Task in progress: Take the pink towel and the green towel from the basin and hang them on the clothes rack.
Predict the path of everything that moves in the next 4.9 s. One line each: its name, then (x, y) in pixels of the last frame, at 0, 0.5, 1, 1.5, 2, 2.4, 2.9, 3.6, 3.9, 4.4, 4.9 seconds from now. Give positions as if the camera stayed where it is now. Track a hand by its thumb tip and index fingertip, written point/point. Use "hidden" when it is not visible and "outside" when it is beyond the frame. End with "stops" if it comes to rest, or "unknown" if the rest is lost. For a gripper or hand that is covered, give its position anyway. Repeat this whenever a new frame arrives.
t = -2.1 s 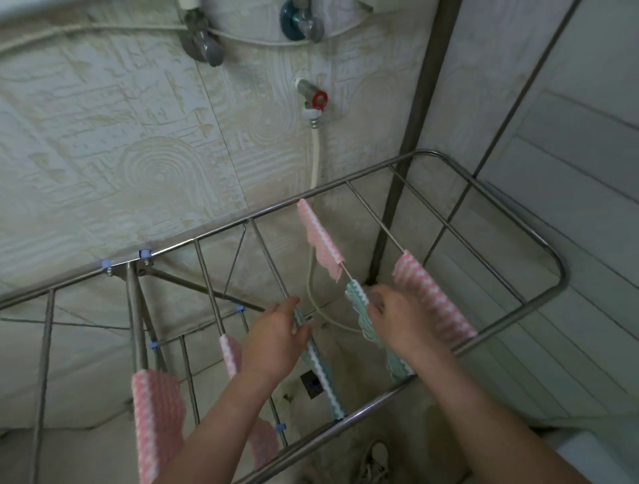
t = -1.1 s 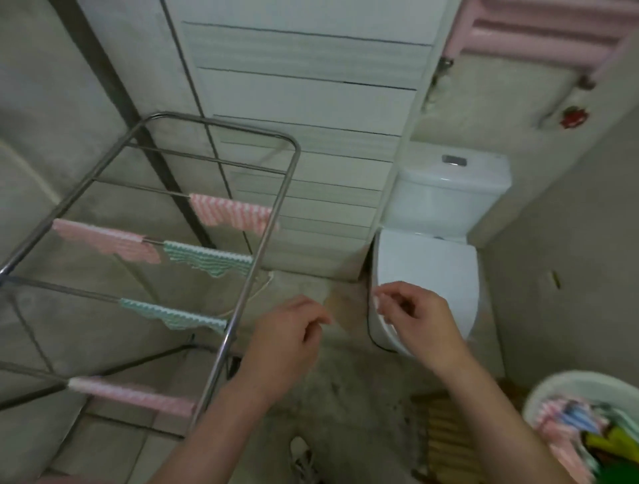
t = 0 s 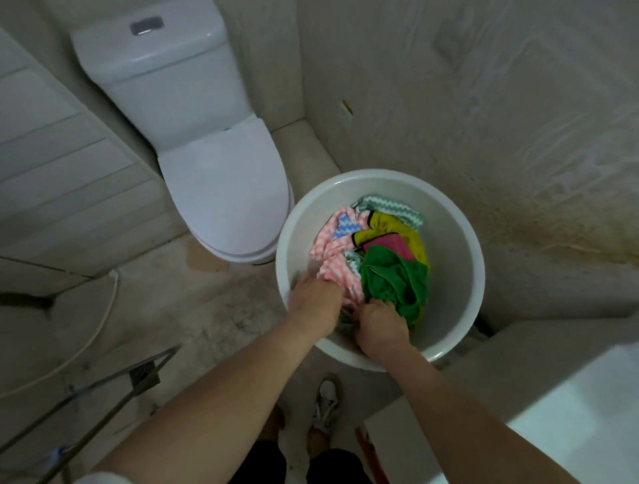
pink zigzag towel: (337, 271) (346, 271) (363, 251) (361, 250) (194, 348) outside hidden hidden hidden hidden outside
green zigzag towel: (349, 317) (388, 276) (387, 262) (396, 263) (243, 356) outside outside hidden hidden outside outside
pink zigzag towel: (346, 291) (348, 306) (343, 302) (303, 365) outside outside hidden hidden hidden outside outside
left hand: (327, 302)/(330, 299) (350, 283)/(349, 277) (360, 251)/(361, 246) (350, 263)/(343, 254) (150, 315)/(178, 347) outside unknown
right hand: (357, 319)/(356, 315) (405, 263)/(410, 269) (353, 257)/(348, 250) (376, 217)/(359, 220) (169, 319)/(172, 297) outside outside unknown

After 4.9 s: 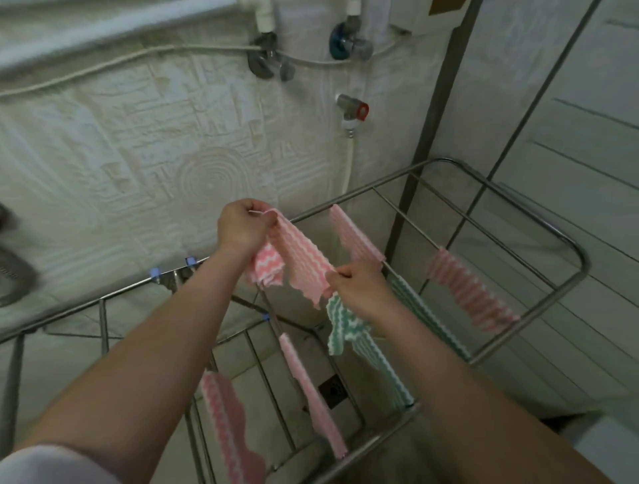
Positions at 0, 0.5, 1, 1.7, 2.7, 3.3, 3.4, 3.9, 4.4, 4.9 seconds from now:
pink zigzag towel: (302, 257) (326, 241) (311, 250) (309, 259) (312, 260) (384, 185) stops
green zigzag towel: (342, 322) (358, 297) (350, 318) (350, 309) (348, 310) (354, 287) (350, 281) (360, 288) (363, 324) (381, 307)
pink zigzag towel: (266, 265) (292, 249) (278, 268) (279, 267) (278, 272) (277, 262) (274, 277) (297, 335) (312, 349) (267, 338)
left hand: (274, 213)/(273, 212) (309, 216)/(309, 192) (294, 225)/(294, 220) (288, 235)/(290, 238) (307, 233)/(292, 227) (281, 208)/(288, 216) (296, 219)/(299, 231) (342, 275)/(344, 273) (394, 281)/(401, 279) (338, 273)/(340, 273)
right hand: (329, 272)/(326, 295) (357, 260)/(353, 262) (326, 274)/(333, 282) (329, 273)/(337, 280) (327, 279)/(334, 280) (349, 252)/(348, 257) (354, 244)/(353, 249) (376, 245)/(359, 237) (367, 307)/(365, 263) (403, 277)/(425, 279)

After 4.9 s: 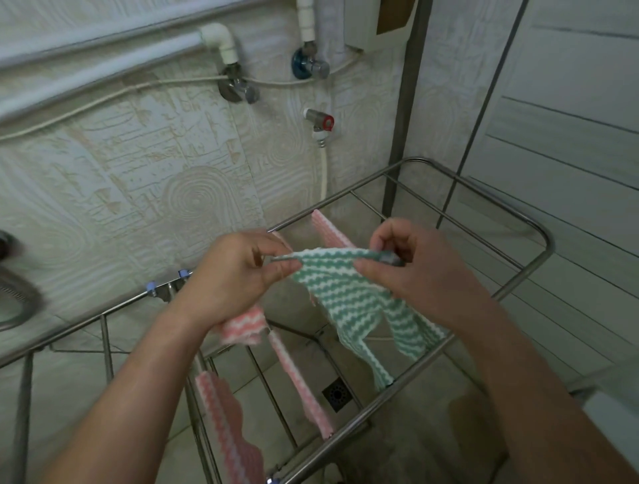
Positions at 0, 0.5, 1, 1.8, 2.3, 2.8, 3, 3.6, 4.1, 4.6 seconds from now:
green zigzag towel: (339, 289) (352, 230) (359, 200) (376, 226) (374, 218) (371, 218) (372, 217) (371, 213) stops
pink zigzag towel: (243, 325) (285, 258) (340, 219) (361, 235) (381, 244) (374, 243) (372, 242) (379, 243) (385, 250) (391, 256)
left hand: (302, 264)/(305, 264) (292, 180)/(304, 184) (332, 173)/(337, 181) (370, 202)/(364, 202) (387, 211)/(365, 194) (391, 216)/(360, 191) (390, 217)/(362, 192) (396, 220)/(362, 191) (396, 229)/(387, 230) (393, 229)/(391, 224)
right hand: (354, 262)/(372, 261) (386, 213)/(375, 212) (381, 191)/(388, 197) (413, 215)/(410, 215) (371, 202)/(372, 206) (366, 199)/(364, 203) (365, 195)/(360, 196) (370, 199)/(367, 198) (402, 228)/(397, 228) (413, 223)/(401, 217)

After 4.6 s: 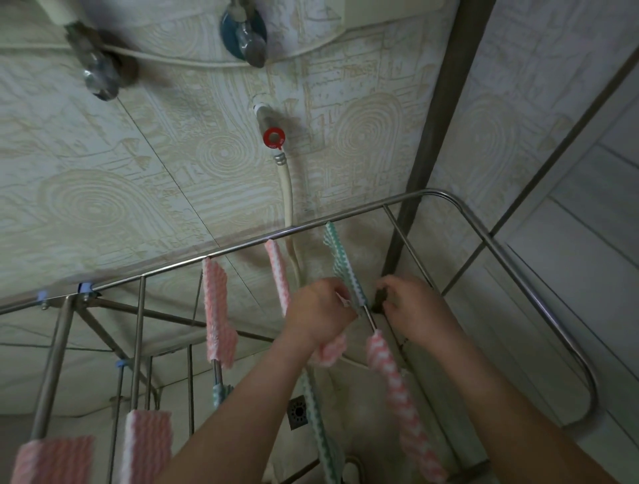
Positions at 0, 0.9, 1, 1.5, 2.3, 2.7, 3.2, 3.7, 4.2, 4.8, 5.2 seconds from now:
pink zigzag towel: (330, 348) (310, 303) (308, 306) (290, 363) (402, 290) (431, 303) (398, 271) (396, 258) (391, 248) (400, 245) (400, 245)
left hand: (348, 307)/(350, 297) (192, 403)/(191, 396) (180, 399)/(178, 404) (128, 386)/(116, 396) (322, 275)/(318, 271) (392, 273)/(406, 259) (374, 245)/(377, 220) (426, 276)/(409, 231) (425, 275)/(411, 237) (404, 363)/(391, 322) (405, 386)/(394, 344)
right hand: (388, 300)/(377, 283) (174, 366)/(190, 352) (161, 379)/(175, 362) (201, 397)/(189, 401) (454, 298)/(437, 281) (484, 253)/(472, 253) (435, 211)/(428, 222) (404, 246)/(405, 257) (418, 256)/(427, 274) (399, 302)/(397, 304) (395, 362)/(380, 356)

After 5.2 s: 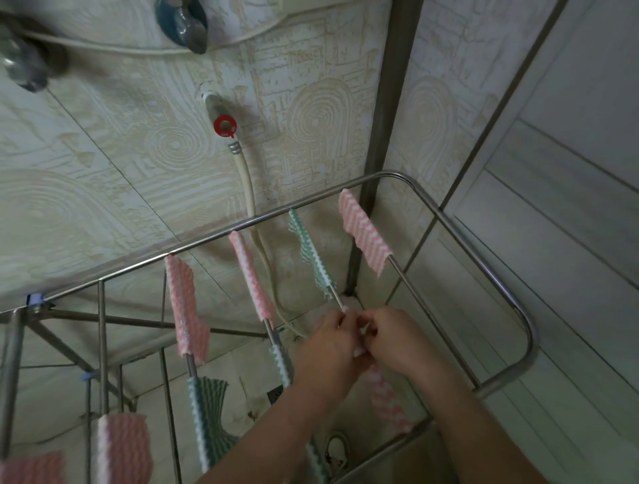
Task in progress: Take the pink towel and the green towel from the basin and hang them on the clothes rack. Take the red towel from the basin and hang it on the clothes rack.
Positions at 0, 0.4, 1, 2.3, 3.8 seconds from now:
left hand: (374, 354)/(362, 317) (343, 347)/(350, 340) outside outside unknown
right hand: (363, 333)/(349, 329) (370, 354)/(362, 345) outside outside unknown

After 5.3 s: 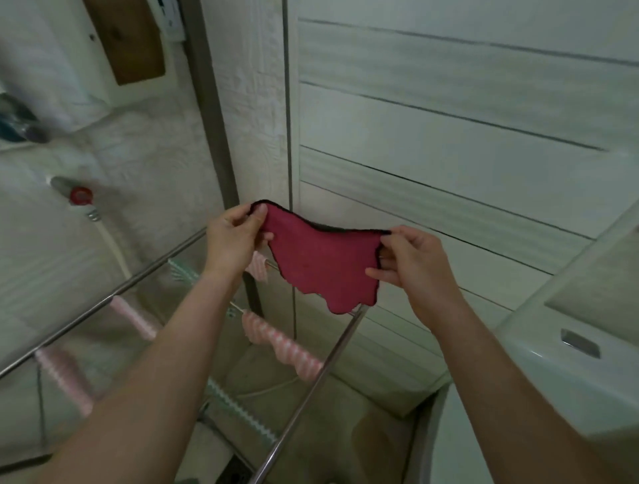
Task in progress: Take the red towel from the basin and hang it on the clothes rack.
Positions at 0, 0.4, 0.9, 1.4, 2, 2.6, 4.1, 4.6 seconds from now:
red towel with black trim: (321, 259) (286, 284) (319, 284) (325, 296) (307, 300) (312, 305) (307, 293) (307, 293)
left hand: (263, 206)/(270, 207) (245, 212)/(254, 218) (293, 227)/(298, 237) (312, 237)/(306, 229) (283, 267)/(278, 265) (302, 271)/(298, 265) (410, 442)/(435, 461) outside
right hand: (382, 238)/(372, 243) (335, 260)/(330, 256) (366, 273)/(357, 280) (374, 264)/(373, 271) (341, 302)/(344, 300) (343, 301)/(344, 299) (498, 442)/(481, 476) outside

